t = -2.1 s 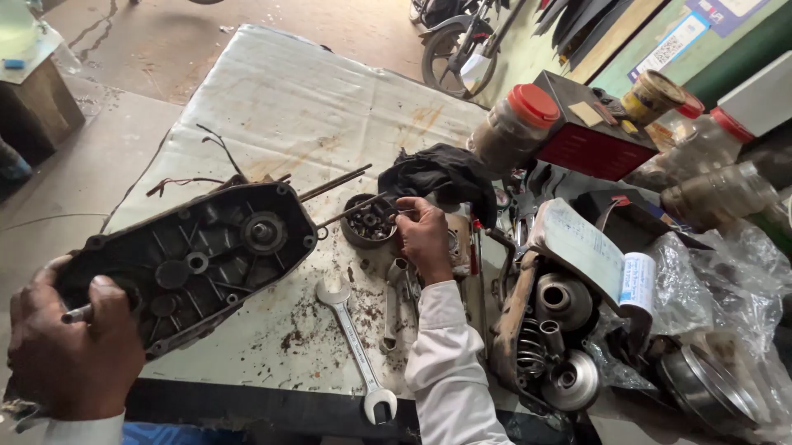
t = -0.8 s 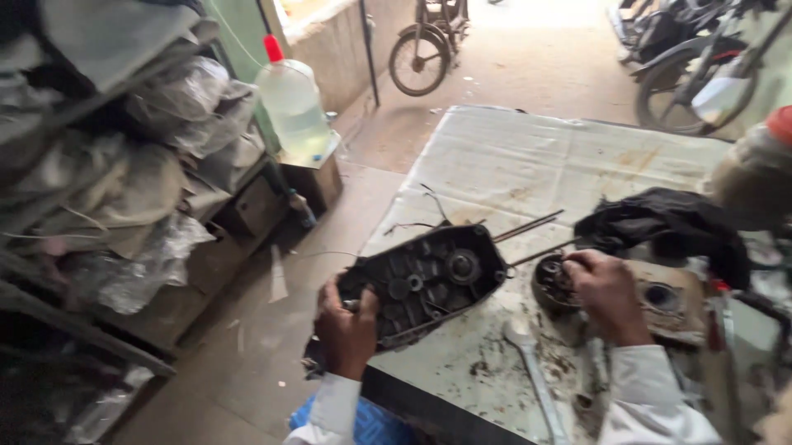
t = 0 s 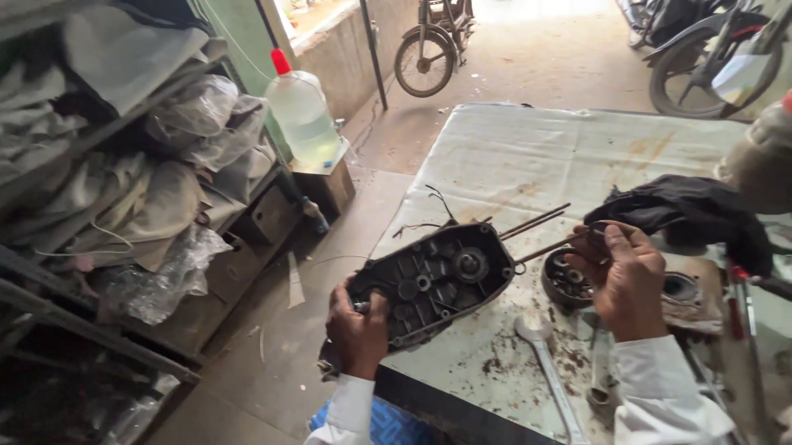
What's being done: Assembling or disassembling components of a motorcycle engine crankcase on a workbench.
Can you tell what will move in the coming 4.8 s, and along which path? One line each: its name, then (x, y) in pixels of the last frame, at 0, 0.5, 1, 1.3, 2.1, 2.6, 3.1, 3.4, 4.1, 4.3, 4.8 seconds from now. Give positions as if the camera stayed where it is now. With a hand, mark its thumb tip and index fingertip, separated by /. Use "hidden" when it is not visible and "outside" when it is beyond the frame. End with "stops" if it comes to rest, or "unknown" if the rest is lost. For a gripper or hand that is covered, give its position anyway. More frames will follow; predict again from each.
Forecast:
black engine crankcase: (428, 283) (429, 284) (444, 296) (441, 296) (442, 303) (439, 301) (444, 296) (441, 297) stops
small metal washer: (594, 232) (608, 234) (634, 235) (627, 226) (583, 238) (566, 240) (547, 249) (494, 278) (486, 279) (486, 279) (479, 277)
left hand: (376, 292)/(352, 275) (374, 295)/(352, 276) (390, 310)/(363, 290) stops
right hand: (615, 227)/(605, 222) (626, 227)/(616, 224) (645, 225)/(641, 227) (645, 225)/(640, 221) (583, 249)/(587, 221) (569, 251)/(569, 226) (536, 263)/(553, 237) (489, 298)/(499, 266) (484, 296)/(491, 267) (482, 295)/(491, 267) (475, 320)/(488, 271)

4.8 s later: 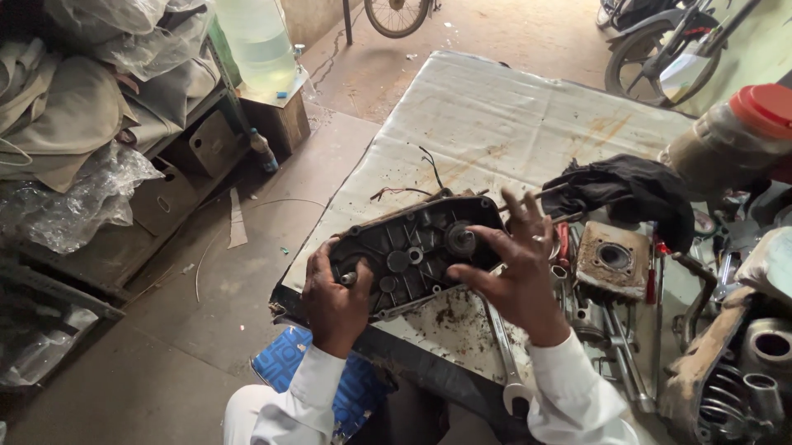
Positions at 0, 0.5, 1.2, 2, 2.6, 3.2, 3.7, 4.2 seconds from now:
large open-ended wrench: (502, 341) (502, 341) (502, 341) (502, 341) (502, 341) (502, 341) (533, 340) (533, 348)
left hand: (362, 261)/(333, 237) (358, 260)/(333, 236) (357, 262)/(326, 241) (361, 253)/(335, 231) (362, 251)/(332, 229) (357, 250)/(333, 229) (355, 243)/(332, 221) (365, 245)/(335, 220)
right hand: (450, 277)/(470, 230) (509, 225)/(531, 211) (528, 217)/(521, 217) (526, 358)/(544, 341) (537, 373)/(551, 357) (507, 305)/(528, 294) (529, 348)/(544, 330) (525, 345)/(540, 333)

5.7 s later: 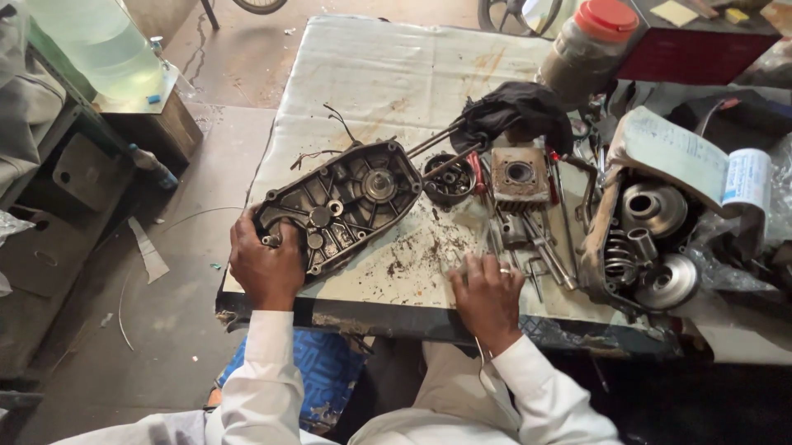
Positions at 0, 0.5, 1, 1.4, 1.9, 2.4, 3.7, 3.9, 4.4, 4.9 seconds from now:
large open-ended wrench: (479, 336) (473, 319) stops
round metal drum: (448, 178) (448, 178) (448, 178) (448, 178) (446, 176) (457, 206) (456, 197) (456, 200) (462, 187) (462, 169)
steel socket spanner: (494, 237) (490, 247) (499, 255) hidden hidden hidden hidden hidden (497, 268) (497, 268)
right hand: (452, 272)/(469, 255) (498, 281)/(492, 260) (476, 271)/(480, 260) (441, 209)/(451, 216) (442, 201)/(460, 191) (458, 231)/(475, 215) (463, 220)/(471, 190) (464, 225)/(468, 196) (463, 206)/(471, 180) (459, 181)/(472, 154)

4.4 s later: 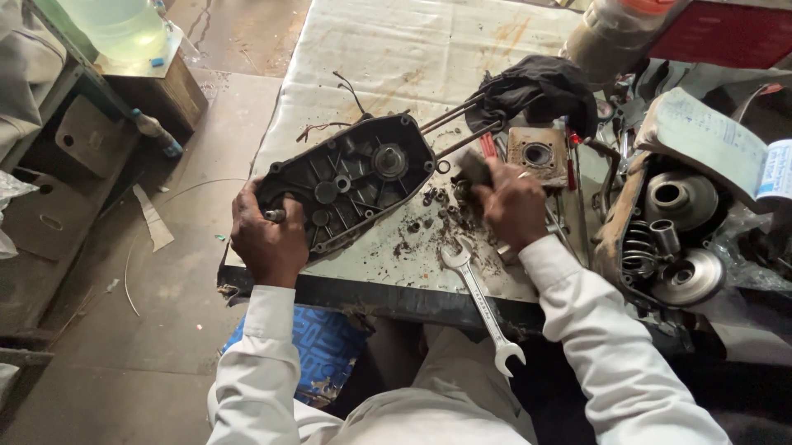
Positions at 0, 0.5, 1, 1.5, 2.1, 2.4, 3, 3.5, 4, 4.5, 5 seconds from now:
round metal drum: (475, 169) (476, 150) (473, 108) (456, 113) (462, 121) stops
left hand: (286, 197)/(259, 178) (287, 197)/(260, 180) (285, 203)/(259, 184) (280, 207)/(253, 189) (280, 206)/(254, 188) (281, 205)/(253, 186) (282, 202)/(256, 186) (283, 201)/(254, 187) (294, 205)/(244, 187) (445, 296)/(422, 239) (252, 239)/(210, 227)
right hand: (475, 189)/(486, 162) (473, 162)/(488, 134) (484, 109)/(487, 94) (475, 98)/(470, 101) (479, 183)/(481, 176) (467, 201)/(470, 191) (497, 219)/(484, 208) (495, 204)/(480, 195) (430, 253)/(424, 242) (492, 223)/(434, 210) (517, 194)/(517, 187)

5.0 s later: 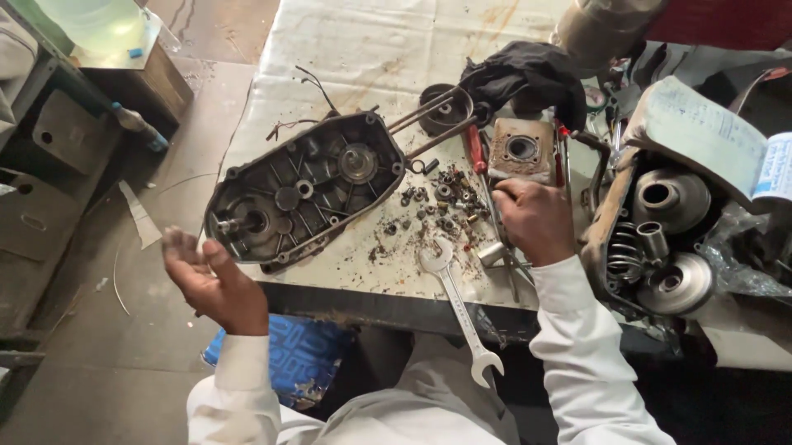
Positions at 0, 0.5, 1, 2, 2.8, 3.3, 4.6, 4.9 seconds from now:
left hand: (217, 243)/(173, 230) (221, 255)/(198, 236) (227, 250)/(209, 233) (231, 250)/(215, 233) (238, 197)/(231, 168) (251, 211)/(254, 182) (365, 163)/(357, 146) (363, 165)/(356, 148)
right hand: (500, 188)/(500, 180) (478, 173)/(483, 194) (469, 184)/(476, 187) (477, 171)/(482, 171) (417, 155)/(415, 150) (415, 160)/(414, 154) (405, 145)/(401, 136) (389, 146)/(386, 135)

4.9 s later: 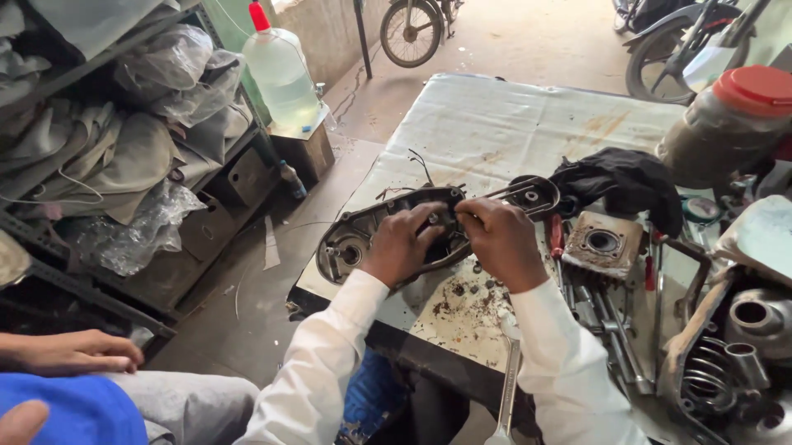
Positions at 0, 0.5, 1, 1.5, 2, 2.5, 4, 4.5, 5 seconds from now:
black engine crankcase: (391, 236) (375, 246) (375, 247) (378, 248) (386, 246) (393, 243) (406, 249) (394, 253) (383, 243)
left hand: (439, 225)/(436, 210) (415, 241)/(412, 184) (413, 244)/(413, 186) (414, 248)/(417, 188) (421, 248)/(426, 187) (436, 236)/(424, 181) (332, 230)/(333, 223) (343, 253)/(308, 224) (338, 251)/(307, 222)
right hand: (461, 212)/(461, 203) (441, 218)/(431, 212) (439, 226)/(425, 212) (442, 234)/(428, 198) (469, 224)/(458, 200) (560, 178)/(556, 158) (532, 169)/(530, 158) (523, 189)/(519, 181) (458, 253)/(450, 250)

